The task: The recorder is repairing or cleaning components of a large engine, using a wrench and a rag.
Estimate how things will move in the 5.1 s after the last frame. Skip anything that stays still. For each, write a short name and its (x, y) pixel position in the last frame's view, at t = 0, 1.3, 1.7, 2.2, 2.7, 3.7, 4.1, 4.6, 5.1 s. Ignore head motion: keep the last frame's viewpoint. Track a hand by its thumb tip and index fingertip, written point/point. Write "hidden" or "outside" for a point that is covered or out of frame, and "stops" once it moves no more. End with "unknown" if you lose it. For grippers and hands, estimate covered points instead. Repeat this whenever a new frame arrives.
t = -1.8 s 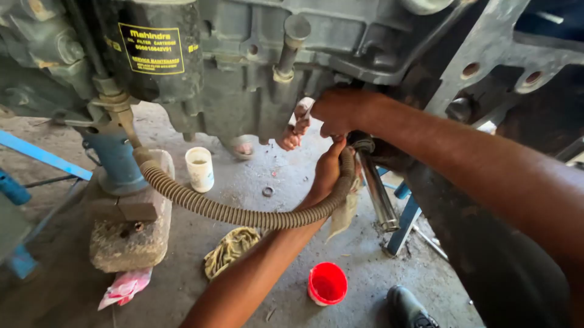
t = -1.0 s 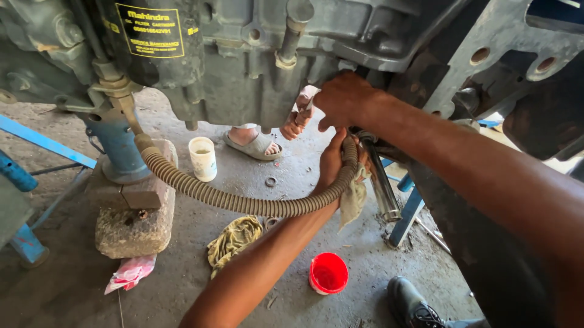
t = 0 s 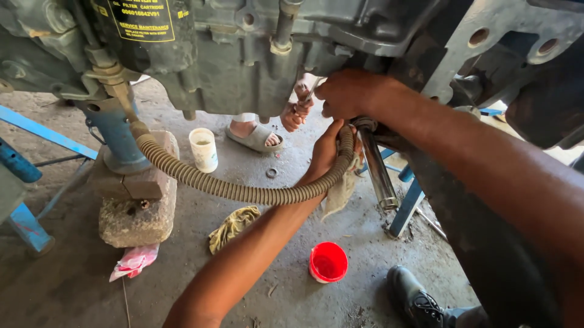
grey-beige rag: (340, 190) (338, 194) (338, 195) (322, 172) (325, 199) (325, 162) (329, 161) (336, 181) (327, 158)
left hand: (341, 119)/(355, 132) (343, 134)/(355, 154) (340, 130)/(360, 146) (321, 122)/(334, 141) (334, 126)/(343, 143) (321, 124)/(325, 125) (321, 130)/(326, 119) (328, 119)/(336, 120) (321, 125)/(331, 124)
right hand: (328, 116)/(330, 103) (338, 116)/(333, 108) (331, 118)/(333, 110) (368, 145)/(370, 145) (358, 146)/(357, 144) (364, 132)/(349, 101) (344, 136)/(338, 105) (345, 137)/(337, 117) (347, 139)/(337, 113)

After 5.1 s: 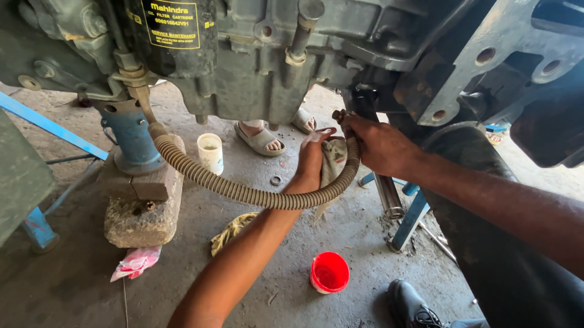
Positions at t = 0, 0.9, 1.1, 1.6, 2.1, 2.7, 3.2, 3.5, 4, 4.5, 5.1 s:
grey-beige rag: (332, 164) (329, 166) (325, 164) (289, 177) (272, 191) (272, 222) (274, 214) (284, 213) (275, 207) (296, 224) (342, 198)
steel ring wrench: hidden hidden hidden hidden (275, 154) (292, 197) (289, 191) (293, 185) (295, 183) (311, 208) (344, 207)
red plastic mug: (329, 272) (329, 272) (329, 272) (329, 272) (329, 272) (329, 272) (329, 272) (326, 281) (331, 271) (371, 246) (395, 241)
left hand: (328, 132)/(337, 131) (324, 131)/(335, 130) (319, 132)/(326, 129) (281, 145)/(280, 145) (282, 170)/(279, 175) (291, 190)/(295, 188) (295, 159)/(299, 163) (301, 177)/(294, 189) (302, 185)/(291, 187) (328, 179)/(322, 187) (344, 162)/(345, 176)
right hand: (353, 145)/(343, 120) (345, 146)/(344, 132) (349, 145)/(344, 130) (347, 144)/(344, 134) (350, 148)/(344, 134) outside (312, 293)/(298, 271) (344, 284)/(349, 288) (351, 271)/(350, 278) (367, 253)/(363, 262) (340, 212)/(338, 209)

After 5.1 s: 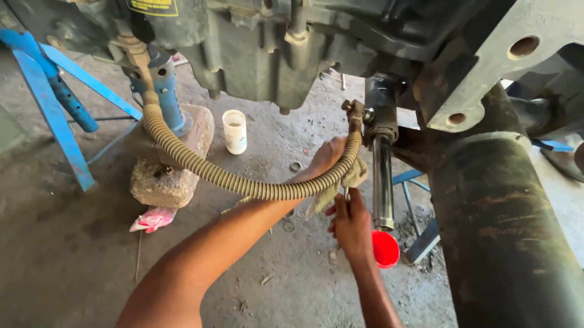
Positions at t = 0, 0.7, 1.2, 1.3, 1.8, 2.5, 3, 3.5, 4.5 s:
grey-beige rag: (345, 180) (321, 167) (325, 173) (323, 173) (325, 168) (327, 167) (316, 162) (321, 178) (324, 178)
steel ring wrench: (346, 190) (340, 208) (335, 220) (337, 227) (342, 227) (331, 211) (336, 217) (341, 224) (347, 228)
left hand: (351, 142)/(352, 157) (361, 144)/(365, 144) (355, 137)/(359, 141) (354, 137)/(361, 142) (352, 132)/(361, 139) (355, 133)/(363, 136) (357, 132)/(359, 130) (356, 137)/(361, 142) (362, 143)/(359, 154)
right hand: (340, 195)/(340, 192) (333, 181)/(335, 182) (336, 195)/(343, 187) (337, 199)/(347, 185) (343, 199)/(344, 181) (336, 189)/(339, 188) (333, 159)/(333, 156) (345, 188)/(338, 184) (346, 189)/(352, 190)

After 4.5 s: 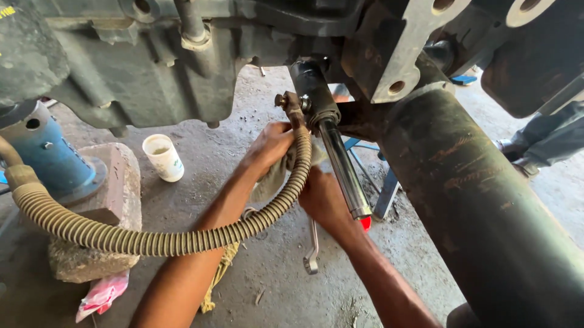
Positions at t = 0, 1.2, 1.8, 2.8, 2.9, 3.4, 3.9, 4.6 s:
steel ring wrench: (312, 219) (308, 207) (288, 208) (281, 184) (285, 188) (317, 219) (318, 204) (308, 210)
left hand: (304, 132)/(304, 143) (307, 125)/(307, 137) (307, 128)/(303, 140) (301, 124)/(298, 132) (303, 127)/(305, 135) (297, 126)/(307, 130) (294, 131)/(308, 142) (307, 125)/(312, 131)
right hand: (301, 181)/(307, 180) (308, 175)/(304, 162) (289, 184)/(289, 183) (292, 161)/(291, 159) (280, 140)/(285, 131) (306, 179)/(302, 164) (313, 173)/(298, 163) (303, 181)/(305, 167)

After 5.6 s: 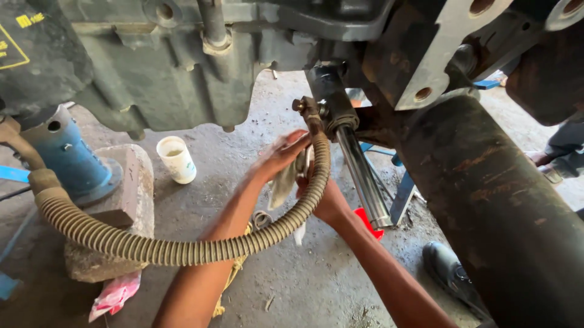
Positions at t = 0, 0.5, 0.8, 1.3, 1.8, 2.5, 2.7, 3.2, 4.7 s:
grey-beige rag: (285, 182) (296, 185) (289, 182) (292, 185) (271, 173) (285, 190) (283, 184) (286, 187) (286, 189)
steel ring wrench: (303, 196) (314, 223) (311, 219) (311, 212) (286, 175) (307, 215) (313, 216) (333, 221) (307, 204)
left hand: (311, 137)/(312, 138) (316, 136)/(320, 149) (316, 134)/(317, 148) (305, 144)/(308, 136) (304, 132)/(297, 129) (317, 140)/(308, 146) (318, 141)/(310, 139) (320, 137)/(316, 136) (318, 136)/(319, 145)
right hand: (299, 184)/(304, 180) (319, 182)/(306, 173) (313, 184)/(308, 184) (309, 184)/(307, 179) (296, 160)/(296, 151) (305, 189)/(303, 182) (300, 158)/(301, 153) (323, 184)/(310, 173) (306, 201)/(305, 189)

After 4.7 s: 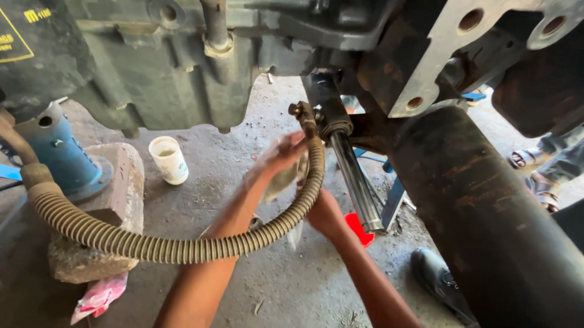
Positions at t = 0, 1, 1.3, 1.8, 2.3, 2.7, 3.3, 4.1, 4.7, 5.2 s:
grey-beige rag: (285, 178) (286, 171) (277, 186) (261, 215) stops
steel ring wrench: (301, 200) (323, 218) (333, 212) (332, 206) (307, 210) (282, 170) (300, 219) (305, 210) (302, 217) (299, 202)
left hand: (314, 136)/(314, 145) (312, 133)/(313, 140) (311, 137)/(318, 145) (307, 131)/(322, 141) (295, 127)/(318, 140) (295, 126)/(302, 138) (300, 129)/(309, 138) (295, 127)/(304, 137) (306, 134)/(320, 145) (311, 147)/(309, 157)
right hand: (300, 198)/(300, 186) (317, 185)/(310, 177) (332, 184)/(322, 183) (333, 169)/(319, 174) (303, 178)/(294, 182) (280, 169)/(282, 162) (299, 192)/(298, 176) (293, 179)/(290, 176) (296, 191)/(297, 185) (290, 188)/(292, 174)

